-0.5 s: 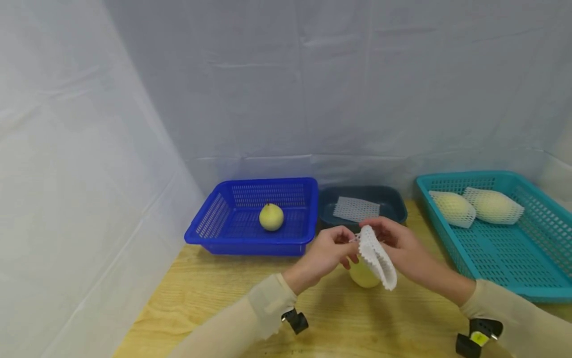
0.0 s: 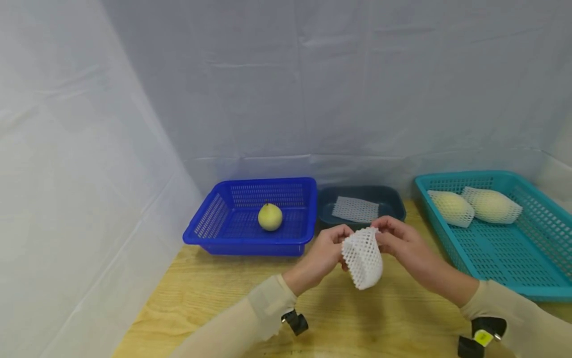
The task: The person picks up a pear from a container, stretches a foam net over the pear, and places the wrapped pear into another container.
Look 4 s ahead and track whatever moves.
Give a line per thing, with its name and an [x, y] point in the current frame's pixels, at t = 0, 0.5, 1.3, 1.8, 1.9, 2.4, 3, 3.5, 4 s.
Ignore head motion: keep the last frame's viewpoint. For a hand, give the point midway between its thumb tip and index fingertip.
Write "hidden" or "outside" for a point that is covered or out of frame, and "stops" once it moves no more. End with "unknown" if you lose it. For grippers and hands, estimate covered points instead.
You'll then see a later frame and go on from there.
white foam net sleeve: [363, 258] [372, 238] [369, 250] [369, 253] [369, 254] [367, 261] [367, 265] stops
left hand: [348, 242] [337, 230] [335, 233] [338, 242] [338, 243] [339, 256] [335, 259] [335, 265] [336, 269]
right hand: [360, 229] [369, 222] [370, 234] [370, 238] [370, 239] [368, 246] [372, 253] stops

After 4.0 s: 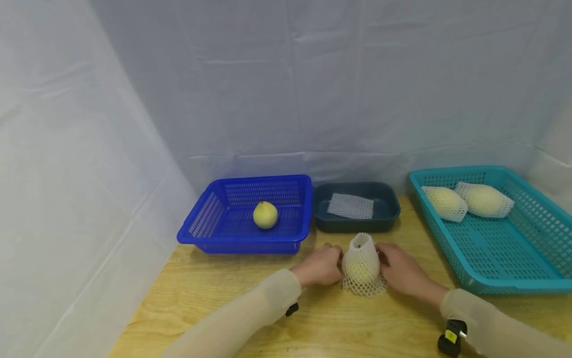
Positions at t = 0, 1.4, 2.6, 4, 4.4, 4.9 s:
yellow pear: [361, 266] [363, 255] [362, 246] stops
white foam net sleeve: [362, 266] [362, 252] [361, 243] stops
left hand: [332, 266] [346, 255] [353, 242] [344, 238] [350, 236] [350, 240]
right hand: [365, 253] [350, 250] [354, 244] [357, 237] [356, 238] [355, 243]

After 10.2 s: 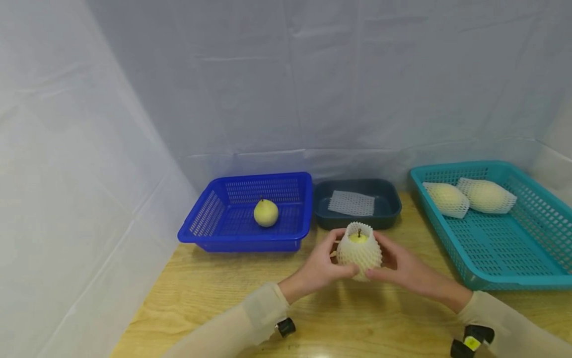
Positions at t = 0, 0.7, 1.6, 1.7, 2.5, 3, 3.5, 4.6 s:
yellow pear: [359, 253] [358, 251] [353, 252] [353, 253] [355, 253] [353, 254] [360, 258] [417, 222]
white foam net sleeve: [359, 254] [358, 252] [353, 253] [353, 254] [355, 254] [353, 255] [360, 259] [417, 222]
left hand: [346, 246] [353, 244] [344, 245] [344, 246] [349, 246] [347, 244] [351, 247] [382, 249]
right hand: [353, 244] [354, 245] [352, 242] [351, 243] [352, 246] [349, 247] [352, 246] [402, 207]

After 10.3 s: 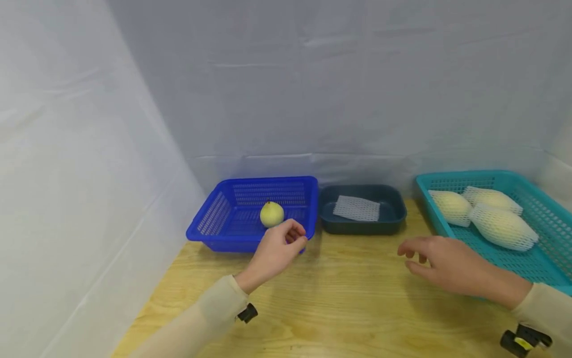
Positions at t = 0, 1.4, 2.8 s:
left hand: [298, 236] [193, 216] [195, 234]
right hand: [389, 257] [382, 261] [294, 207]

